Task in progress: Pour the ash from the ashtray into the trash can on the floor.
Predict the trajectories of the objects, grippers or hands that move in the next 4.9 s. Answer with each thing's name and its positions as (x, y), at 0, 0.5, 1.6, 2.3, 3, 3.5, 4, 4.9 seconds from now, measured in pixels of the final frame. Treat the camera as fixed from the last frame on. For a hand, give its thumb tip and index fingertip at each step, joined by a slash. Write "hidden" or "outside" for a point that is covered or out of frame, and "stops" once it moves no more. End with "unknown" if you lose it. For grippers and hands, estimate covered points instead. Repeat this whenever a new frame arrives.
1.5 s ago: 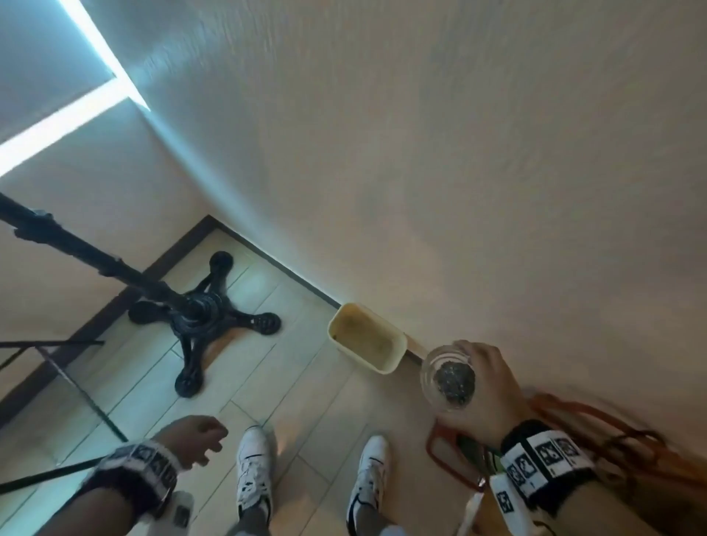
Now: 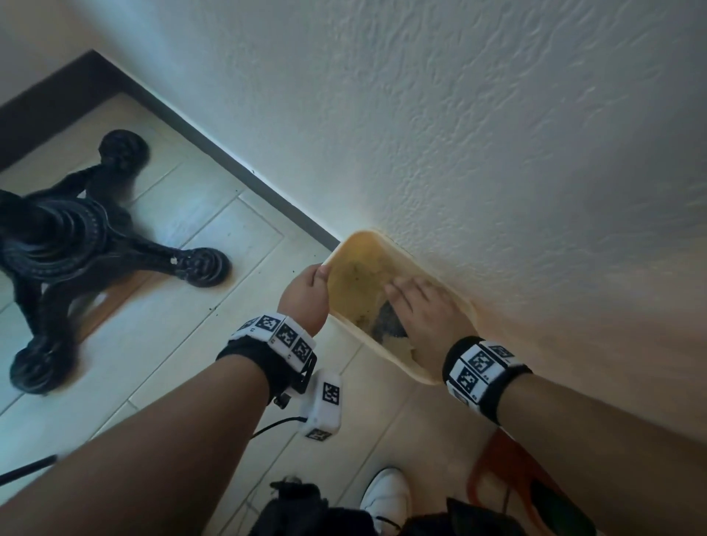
round glass ashtray: (400, 317) (390, 318) (391, 322) (391, 330) (397, 328) (407, 324) (404, 335) (396, 343)
left hand: (323, 264)/(332, 271) (324, 262)/(336, 274) (327, 268)/(338, 275) (331, 269)/(342, 275) (333, 270)/(342, 275) (334, 271)/(341, 274) (335, 272)/(343, 279) (339, 275)/(345, 281)
right hand: (424, 355)/(391, 293) (422, 346)/(380, 293) (417, 345)/(378, 307) (420, 350)/(379, 317) (415, 351)/(383, 313) (423, 347)/(396, 301) (424, 360)/(390, 312) (421, 364)/(387, 324)

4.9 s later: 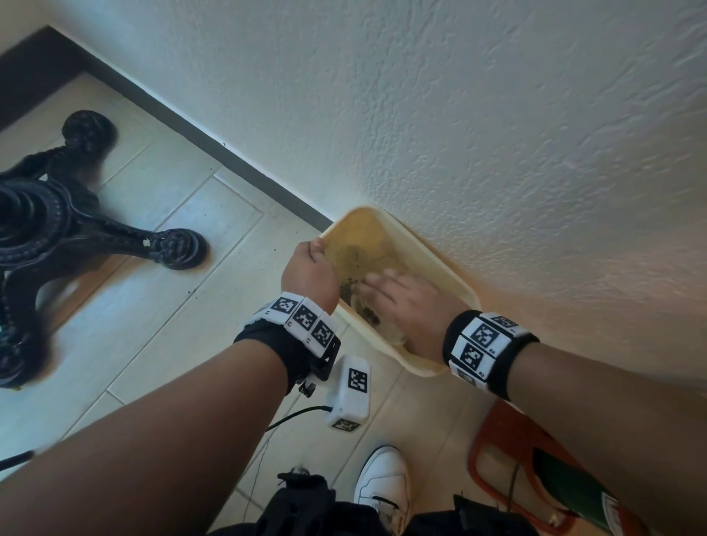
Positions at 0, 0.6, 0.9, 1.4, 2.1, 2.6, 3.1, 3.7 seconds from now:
round glass ashtray: (378, 306) (386, 298) (385, 303) (386, 307) (387, 311) (384, 312) (392, 312) (393, 305)
left hand: (312, 237)/(321, 246) (312, 237)/(320, 247) (312, 238)/(321, 248) (311, 237)/(320, 246) (314, 240)/(324, 251) (315, 242)/(325, 253) (321, 248)/(331, 258) (322, 251)/(332, 260)
right hand: (405, 327)/(367, 288) (398, 327)/(369, 283) (418, 320)/(378, 283) (412, 322)/(374, 287) (418, 328)/(378, 288) (415, 335)/(375, 299) (429, 338)/(374, 290) (417, 335)/(378, 275)

